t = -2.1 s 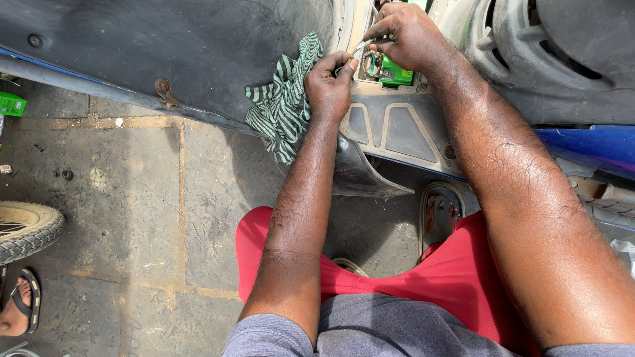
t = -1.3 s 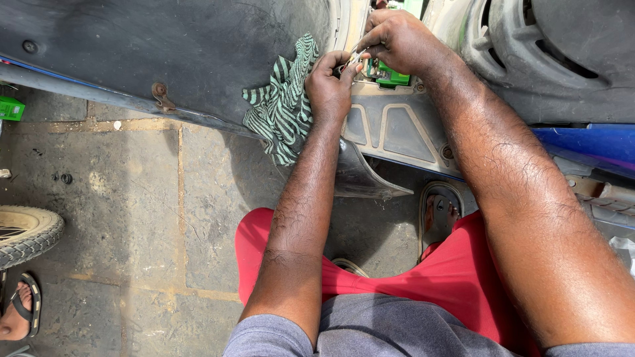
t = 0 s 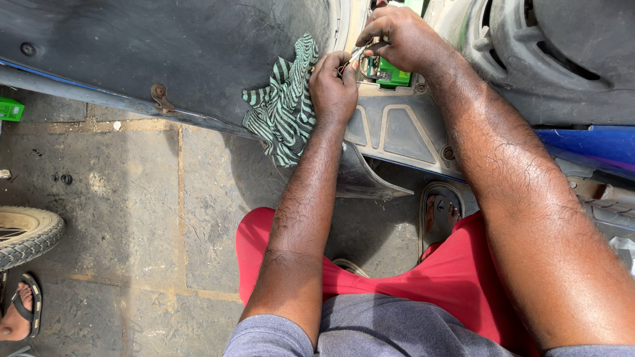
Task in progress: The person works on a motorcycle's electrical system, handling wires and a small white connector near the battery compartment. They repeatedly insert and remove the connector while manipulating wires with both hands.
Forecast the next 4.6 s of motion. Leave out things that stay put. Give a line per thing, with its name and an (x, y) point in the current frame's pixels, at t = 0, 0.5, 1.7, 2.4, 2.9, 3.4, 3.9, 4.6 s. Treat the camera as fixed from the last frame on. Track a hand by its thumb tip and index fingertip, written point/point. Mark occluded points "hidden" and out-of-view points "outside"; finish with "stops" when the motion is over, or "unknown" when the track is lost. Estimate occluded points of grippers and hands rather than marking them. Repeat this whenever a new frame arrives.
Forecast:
cream plastic connector housing: hidden hidden (394, 36) (375, 64) (361, 59) (358, 48) stops
left hand: (351, 64)/(348, 59) (349, 64)/(347, 57) (346, 63)/(345, 57) (347, 59)/(345, 56) (349, 57)/(347, 52) (347, 57)/(343, 51) (349, 57)/(336, 51) (343, 62)/(339, 56)
right hand: (367, 56)/(360, 41) (369, 54)/(364, 42) (383, 11)/(370, 1) (373, 45)/(376, 37) (369, 37)/(372, 36) (372, 32)/(370, 30) (370, 32)/(368, 27) (371, 30)/(369, 12)

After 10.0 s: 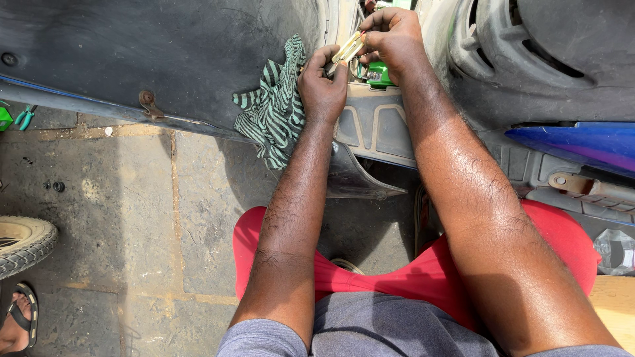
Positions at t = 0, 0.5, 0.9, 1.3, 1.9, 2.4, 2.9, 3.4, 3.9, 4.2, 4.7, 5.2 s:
cream plastic connector housing: (348, 49) (348, 52) (348, 52) (350, 52) (354, 52) (349, 54) (357, 59) (355, 60) (355, 60) (354, 62) (351, 62) (352, 57)
left hand: (342, 64)/(336, 49) (339, 67)/(335, 53) (338, 64)/(335, 53) (339, 64)/(336, 56) (340, 63)/(339, 61) (339, 62)/(337, 59) (344, 65)/(343, 62) (353, 70)/(348, 56) (352, 71)/(346, 61) stops
right hand: (358, 34)/(356, 23) (356, 37)/(353, 26) (355, 37)/(353, 26) (357, 32)/(356, 24) (356, 23)/(354, 18) (351, 43)/(353, 30) (356, 44)/(360, 33) (355, 47)/(357, 36) (352, 49)/(350, 39) (355, 56)/(354, 44) (353, 57)/(348, 42) (355, 41)/(352, 33)

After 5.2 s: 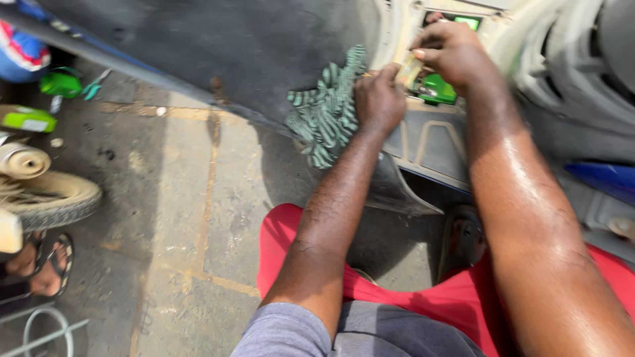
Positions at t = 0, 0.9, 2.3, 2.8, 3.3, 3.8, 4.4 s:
cream plastic connector housing: (409, 69) (412, 61) (409, 59) (412, 56) (411, 63) (409, 66) (407, 67)
left hand: (400, 82)/(399, 70) (399, 75)/(402, 63) (394, 69)/(393, 59) (390, 70)/(394, 63) (413, 80)/(396, 71) (409, 82)/(396, 75) (406, 79)/(396, 74)
right hand: (415, 54)/(413, 47) (420, 41)/(429, 25) (419, 43)/(421, 30) (418, 55)/(417, 31) (415, 52)/(420, 35) (411, 60)/(420, 34) (413, 66)/(415, 46)

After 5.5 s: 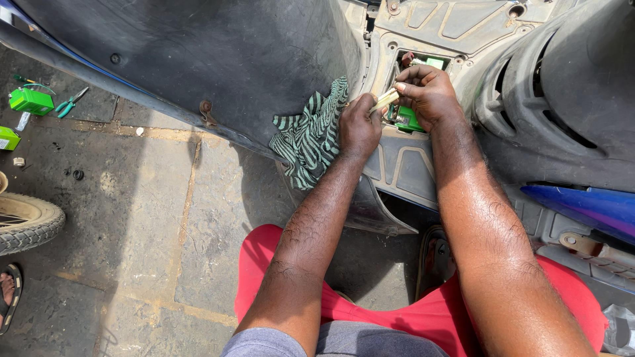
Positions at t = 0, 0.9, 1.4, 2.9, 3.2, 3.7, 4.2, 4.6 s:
left hand: (382, 109)/(374, 104) (387, 109)/(380, 100) (386, 116)/(379, 108) (389, 114)/(375, 104) (383, 111)/(377, 101) (379, 107)/(378, 101) (365, 106)/(365, 100) (371, 107)/(369, 104)
right hand: (399, 82)/(400, 78) (391, 103)/(386, 92) (391, 108)/(386, 99) (391, 104)/(388, 79) (394, 99)/(392, 76) (397, 98)/(394, 75) (395, 91)/(395, 82) (398, 87)/(398, 79)

